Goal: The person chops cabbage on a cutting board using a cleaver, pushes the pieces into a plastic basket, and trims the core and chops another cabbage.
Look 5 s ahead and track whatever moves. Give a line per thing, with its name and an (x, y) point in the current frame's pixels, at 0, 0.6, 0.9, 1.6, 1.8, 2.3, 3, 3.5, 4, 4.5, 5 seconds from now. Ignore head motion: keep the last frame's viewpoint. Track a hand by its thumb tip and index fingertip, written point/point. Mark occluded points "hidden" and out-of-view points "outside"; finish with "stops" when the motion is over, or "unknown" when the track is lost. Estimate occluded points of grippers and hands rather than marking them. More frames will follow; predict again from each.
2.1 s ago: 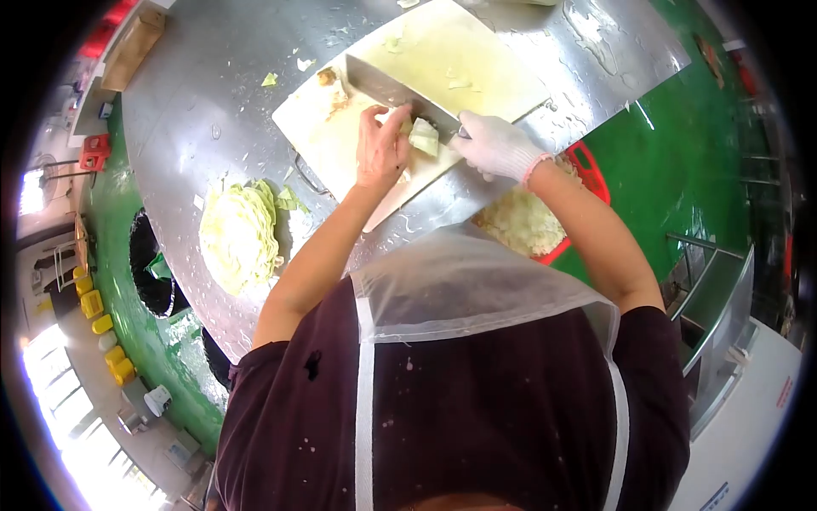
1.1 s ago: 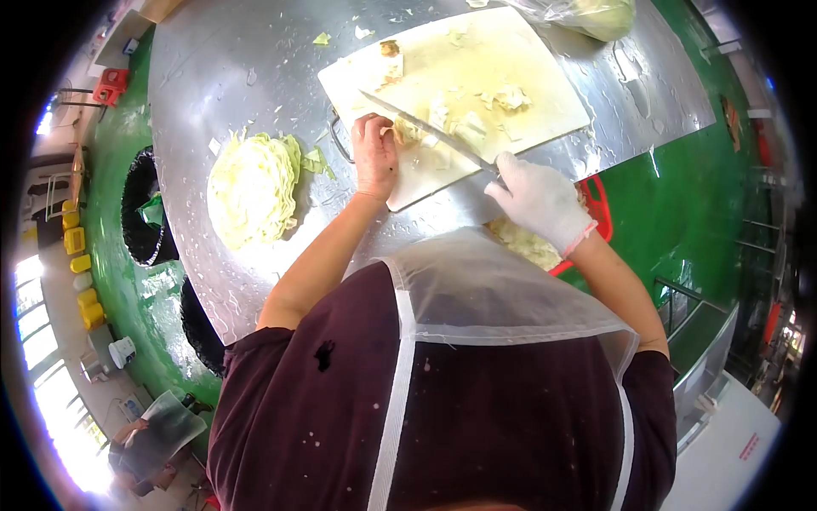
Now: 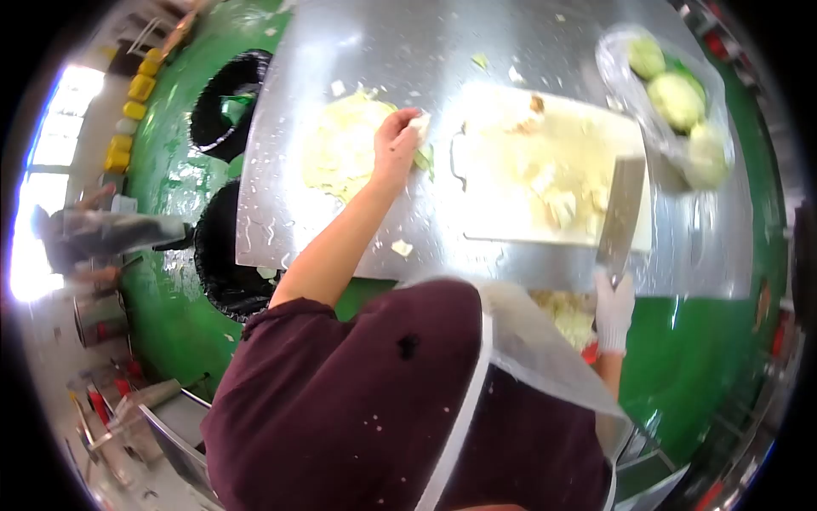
steel cleaver: (622, 215) (626, 217) (622, 208) (624, 213) (625, 207) (556, 191) (573, 195) (572, 202) (566, 214) (560, 201) (562, 163)
pale cabbage core pieces: (559, 202) (559, 202) (559, 202) (582, 188) (576, 165) (534, 163) (547, 186) (552, 185) (588, 171) stops
left hand: (412, 128)/(420, 114) (272, 144)/(269, 150) (333, 138)/(334, 126) (577, 193)/(582, 175) (568, 158)/(566, 138) (531, 175)/(523, 150) (531, 207)/(544, 196) (531, 208)/(544, 196) (529, 205)/(543, 194) (525, 204)/(536, 191) (541, 208)/(538, 173)
right hand: (601, 273)/(607, 275) (602, 268)/(607, 263) (598, 275)/(609, 261) (603, 276)/(610, 277) (602, 276)/(609, 277) (562, 260)/(567, 258) (572, 273)/(588, 273) (579, 282)/(595, 280) (575, 292)/(590, 286) (578, 276)/(587, 279) (573, 238)/(579, 245)

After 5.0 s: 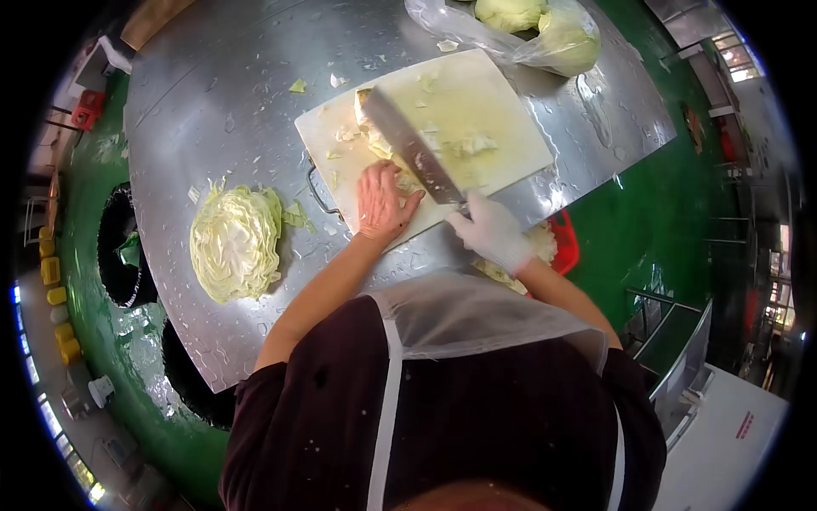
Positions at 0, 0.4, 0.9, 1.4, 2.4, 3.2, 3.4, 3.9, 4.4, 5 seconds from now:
steel cleaver: (410, 146) (539, 149) (493, 155) (585, 242) (588, 284) (580, 205) (519, 168) (484, 163) stops
brown-tipped cabbage stem: (364, 105) (364, 105) (364, 105) (364, 105) (364, 105) (364, 105) (361, 106) (365, 110) (356, 137) (165, 355)
pale cabbage core pieces: (415, 156) (433, 153) (493, 166) (579, 237) (568, 264) hidden hidden hidden hidden hidden
left hand: (417, 194)/(396, 166) (424, 177)/(369, 130) (465, 197)/(460, 126) (555, 244)/(581, 214) (563, 266)/(577, 244) (356, 110)/(392, 93) (351, 116)/(370, 91) (356, 128)/(360, 96) (362, 153)/(358, 118) (163, 349)/(163, 372)
right hand: (458, 209)/(470, 208) (556, 207)/(562, 206) (535, 208)/(538, 204) (565, 293)/(571, 293) (560, 317)/(563, 322) (556, 261)/(563, 256) (523, 245)/(533, 236) (503, 234)/(518, 230) (501, 237)/(516, 231) (505, 236)/(510, 229)

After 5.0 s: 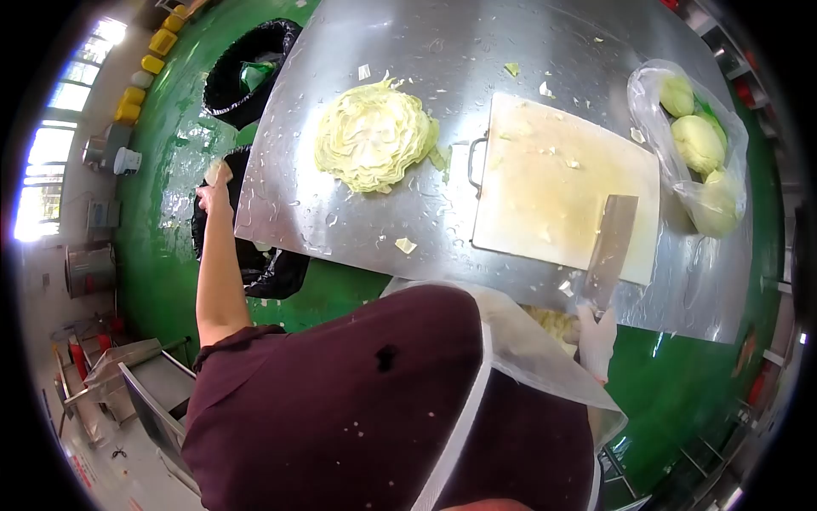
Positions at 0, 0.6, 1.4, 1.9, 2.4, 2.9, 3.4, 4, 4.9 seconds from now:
steel cleaver: (610, 249) (609, 251) (632, 214) (642, 155) (582, 174) (561, 165) (543, 175) (569, 173) (636, 259)
half cabbage: (374, 137) (417, 132) (560, 180) (550, 178) (550, 178) (550, 178) (550, 178) (550, 178) (598, 195)
left hand: (223, 165)/(204, 183) (380, 122)/(383, 120) (526, 217)/(548, 193) (527, 217)/(542, 184) (516, 207)/(530, 186) (509, 199)/(521, 182) (502, 198)/(512, 188) (492, 239)/(513, 222) (568, 225)/(609, 198)
right hand: (584, 310)/(589, 308) (582, 310)/(590, 311) (607, 288)/(616, 292) (621, 217)/(631, 227) (591, 230)/(601, 237) (570, 232)/(583, 237) (557, 242)/(570, 245) (571, 256)/(582, 262) (606, 305)/(606, 314)

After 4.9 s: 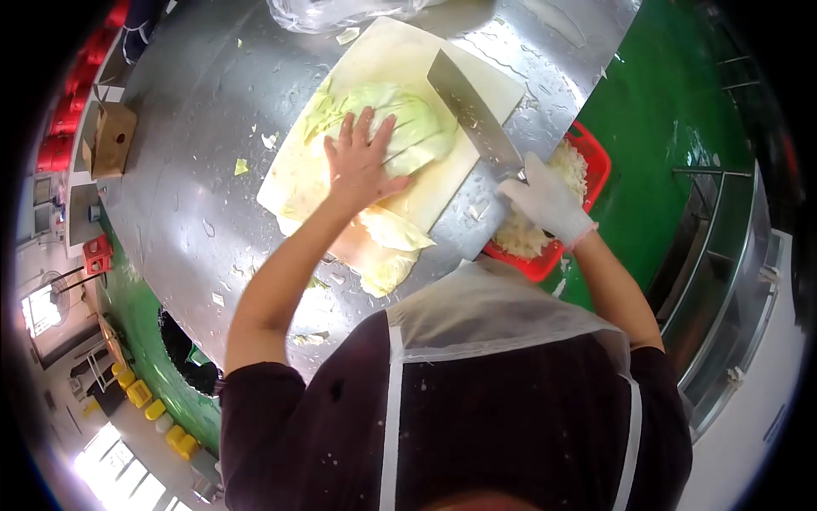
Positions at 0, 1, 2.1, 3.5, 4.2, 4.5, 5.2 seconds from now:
steel cleaver: (474, 114) (396, 60) (376, 64) (377, 84) (421, 93) stops
half cabbage: (377, 143) (362, 152) (362, 152) (362, 152) (365, 158) (376, 141) (379, 134)
left hand: (406, 181)/(391, 119) (412, 164)/(349, 113) (384, 179)/(335, 152) (375, 141)/(339, 127) (402, 195)/(375, 128) (346, 181)/(411, 142) (422, 160)/(375, 117)
right hand: (508, 184)/(523, 179) (461, 123)/(477, 116) (443, 137)/(462, 130) (439, 118)/(451, 112) (475, 144)/(474, 139) (467, 150)/(479, 146) (463, 156)/(479, 150)

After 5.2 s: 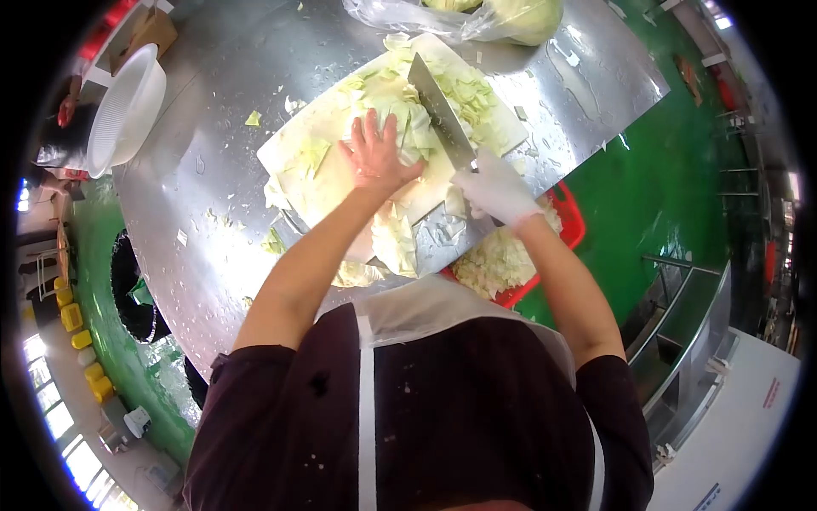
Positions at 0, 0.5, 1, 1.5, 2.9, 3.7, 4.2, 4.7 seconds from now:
steel cleaver: (440, 111) (427, 62) (389, 115) (380, 129) (423, 130) (363, 168) (355, 203) (372, 187)
half cabbage: (396, 130) (392, 132) (392, 132) (392, 132) (402, 169) (386, 185) stops
left hand: (420, 169)/(394, 116) (391, 181)/(364, 129) (368, 143)/(359, 129) (371, 139)/(355, 123) (359, 198)/(339, 171) (356, 215)/(355, 207) (352, 234)/(353, 224) (357, 284)/(358, 267)
right hand: (461, 173)/(475, 174) (453, 145)/(472, 140) (432, 165)/(449, 159) (417, 185)/(434, 180) (452, 185)/(467, 179) (429, 219)/(445, 210) (420, 232)/(431, 223) (434, 218)/(446, 209)

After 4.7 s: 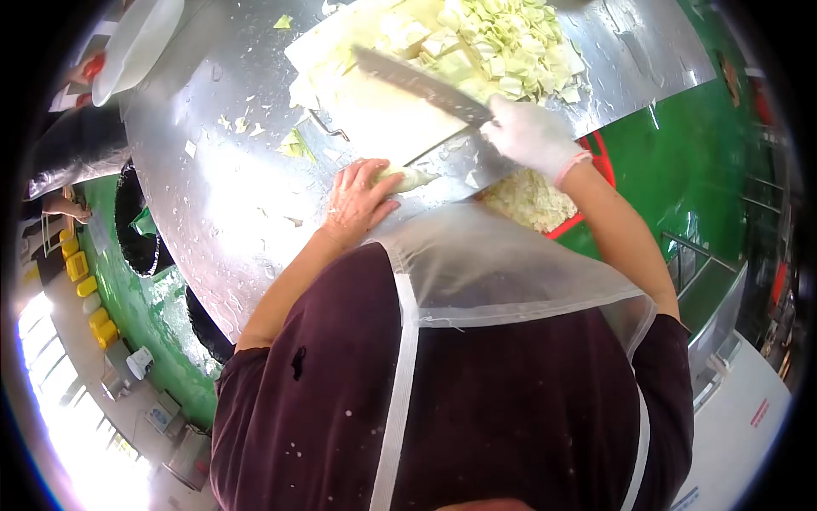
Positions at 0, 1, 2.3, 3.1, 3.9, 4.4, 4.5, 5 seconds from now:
steel cleaver: (421, 84) (419, 99) (456, 79) (433, 70) (554, 37) (461, 111) (423, 127) (468, 61)
half cabbage: (479, 51) (479, 51) (479, 51) (479, 51) (479, 51) (479, 51) (479, 51) (488, 13)
thick white cabbage core chunks: (444, 54) (444, 54) (444, 54) (444, 54) (452, 15) outside outside (217, 108)
left hand: (390, 193)/(394, 173) (388, 137)/(390, 127) (331, 74)/(321, 62) (387, 99)/(385, 82) (461, 43)/(447, 16) outside outside (233, 95)/(261, 73)
right hand: (489, 125)/(502, 119) (483, 143)/(499, 137) (504, 141)/(520, 138) (494, 138)/(510, 137) (557, 123)/(567, 121) (517, 181)/(522, 165) (490, 179)/(495, 160) (510, 125)/(515, 130)

